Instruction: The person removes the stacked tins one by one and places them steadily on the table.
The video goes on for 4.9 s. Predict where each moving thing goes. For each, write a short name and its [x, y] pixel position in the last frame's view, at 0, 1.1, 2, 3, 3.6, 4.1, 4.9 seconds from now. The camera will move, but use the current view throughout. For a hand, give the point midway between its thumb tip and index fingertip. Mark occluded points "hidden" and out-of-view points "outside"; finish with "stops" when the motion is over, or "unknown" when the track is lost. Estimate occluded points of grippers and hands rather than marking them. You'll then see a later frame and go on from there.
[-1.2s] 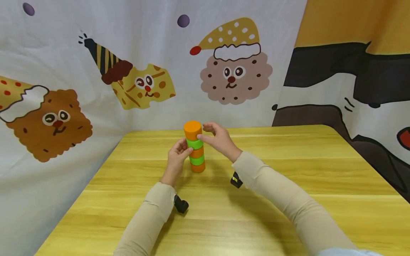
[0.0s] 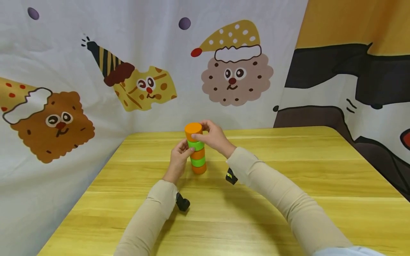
orange round tin: [193, 132] [200, 127] [217, 140] [220, 155] [222, 159] [224, 162] [225, 165]
right hand: [195, 130] [203, 126] [219, 141] [222, 156] [224, 159] [225, 162] [226, 165]

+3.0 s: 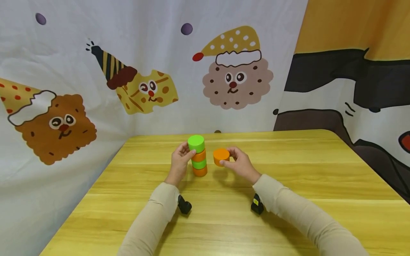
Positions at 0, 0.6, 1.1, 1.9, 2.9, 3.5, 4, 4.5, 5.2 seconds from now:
orange round tin: [222, 157] [224, 161] [225, 164] stops
right hand: [223, 158] [225, 161] [226, 164] [227, 168] [229, 162] [210, 140] [199, 141] stops

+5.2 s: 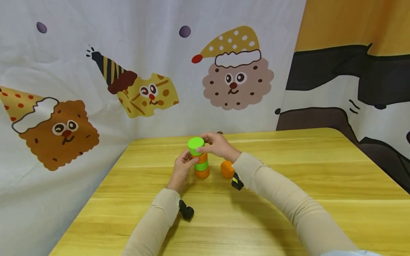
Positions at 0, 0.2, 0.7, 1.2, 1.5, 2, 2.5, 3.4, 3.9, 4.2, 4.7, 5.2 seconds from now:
green round tin: [196, 146] [197, 145] [198, 145] [199, 146] [199, 146] [201, 143] [211, 142] [228, 148] [236, 152] [239, 153] [242, 157] [245, 161]
right hand: [197, 145] [197, 144] [198, 144] [199, 145] [200, 145] [203, 142] [212, 141] [230, 148] [238, 151] [241, 151] [244, 156] [247, 160]

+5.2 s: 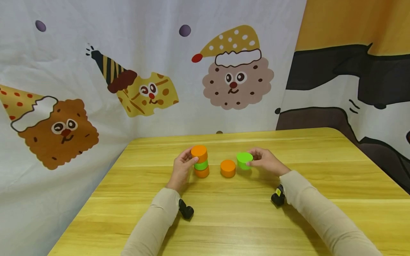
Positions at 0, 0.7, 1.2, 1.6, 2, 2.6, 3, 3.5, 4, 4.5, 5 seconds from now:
right hand: [247, 160] [249, 165] [249, 166] [250, 167] [250, 165] [239, 155] [222, 153] [208, 153] [202, 153] stops

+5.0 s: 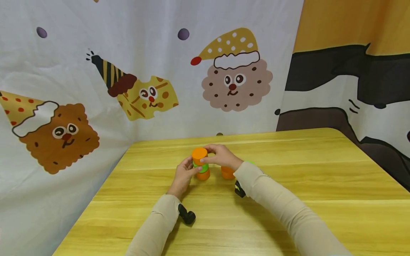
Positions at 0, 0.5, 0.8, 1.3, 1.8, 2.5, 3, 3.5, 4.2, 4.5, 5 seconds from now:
orange round tin: [199, 156] [200, 156] [200, 156] [202, 155] [209, 152] [226, 151] [237, 152] [249, 153] [265, 155] [265, 158] [265, 164]
right hand: [201, 155] [201, 156] [201, 156] [203, 155] [211, 152] [228, 151] [238, 152] [251, 152] [268, 154] [269, 157] [269, 163]

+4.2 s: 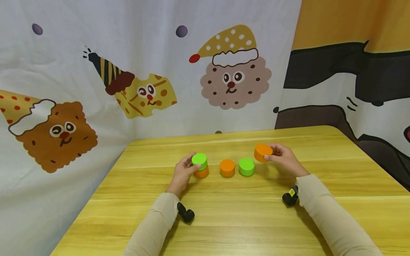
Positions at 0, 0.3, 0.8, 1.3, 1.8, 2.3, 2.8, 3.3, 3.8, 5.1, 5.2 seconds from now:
orange round tin: [263, 153] [264, 156] [264, 162] [263, 164] stops
left hand: [199, 159] [199, 160] [199, 160] [199, 159] [199, 159] [199, 159] [197, 159] [196, 164] [199, 167] stops
right hand: [266, 152] [268, 155] [267, 161] [266, 164] [266, 164] [266, 165] [264, 155] [237, 147] [213, 154] [201, 159] [201, 159]

